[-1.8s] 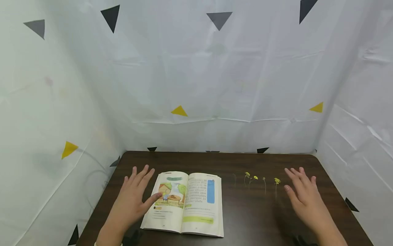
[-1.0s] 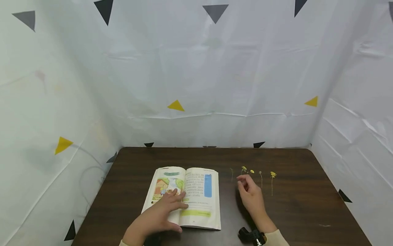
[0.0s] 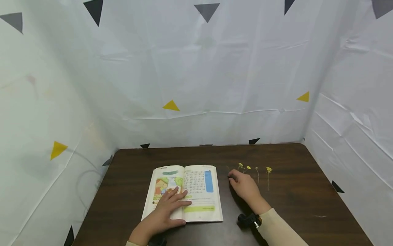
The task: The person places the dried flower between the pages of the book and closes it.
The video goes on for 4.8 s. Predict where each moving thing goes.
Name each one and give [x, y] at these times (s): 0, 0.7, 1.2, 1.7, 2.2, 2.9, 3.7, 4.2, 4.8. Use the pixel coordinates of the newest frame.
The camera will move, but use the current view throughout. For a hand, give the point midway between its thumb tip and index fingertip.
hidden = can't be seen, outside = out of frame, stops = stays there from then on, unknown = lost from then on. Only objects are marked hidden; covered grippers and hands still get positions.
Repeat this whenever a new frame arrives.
thin dried flower stem with a tiny bud: [228, 172] [230, 172] [228, 172] [227, 173] [217, 183] [192, 185] hidden hidden hidden
right hand: [229, 175] [232, 176] [235, 179] [234, 178] [218, 184] [193, 186] [189, 187] [192, 194] [213, 208]

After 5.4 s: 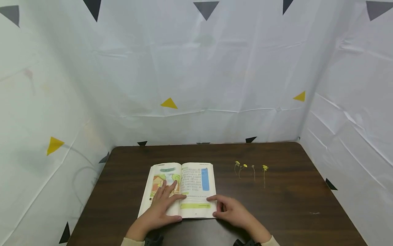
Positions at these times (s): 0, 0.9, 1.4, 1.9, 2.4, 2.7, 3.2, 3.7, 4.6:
right hand: [210, 204] [208, 193] [193, 206] [188, 214] [190, 210] [201, 202] stops

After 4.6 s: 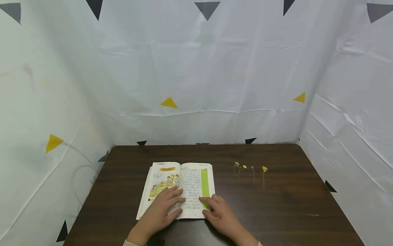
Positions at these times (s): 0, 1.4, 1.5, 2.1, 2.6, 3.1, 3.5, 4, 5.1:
short dried flower with a yellow cluster: [235, 167] [235, 167] [235, 167] [235, 167] [235, 167] [232, 167] [228, 169] [228, 169] [226, 164]
right hand: [202, 201] [221, 186] [226, 182] [237, 166] [234, 170] [234, 172] [234, 175] [232, 176] [227, 170]

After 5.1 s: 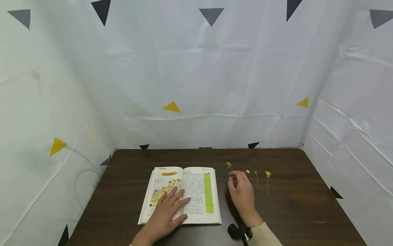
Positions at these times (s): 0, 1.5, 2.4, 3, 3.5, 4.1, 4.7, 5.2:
short dried flower with a yellow cluster: [229, 168] [191, 188] [181, 196] [184, 193] stops
right hand: [230, 174] [193, 192] [187, 199] [186, 200] [201, 203] [212, 208] stops

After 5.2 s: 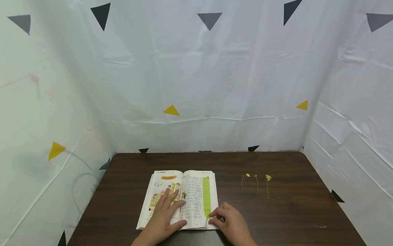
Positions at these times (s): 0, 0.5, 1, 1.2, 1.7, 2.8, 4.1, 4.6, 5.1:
right hand: [210, 215] [210, 212] [211, 203] [203, 208] [193, 222] [200, 217] [204, 216] [222, 218] [251, 205]

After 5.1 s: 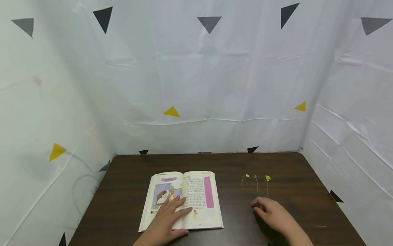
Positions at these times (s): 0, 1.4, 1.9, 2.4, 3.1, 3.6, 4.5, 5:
long dried flower with a yellow cluster: [268, 184] [273, 185] [268, 187] [274, 186] [266, 185] [242, 188] [198, 193] [193, 193]
right hand: [251, 205] [267, 191] [273, 195] [274, 193] [269, 188] [247, 191] [206, 197] [200, 197]

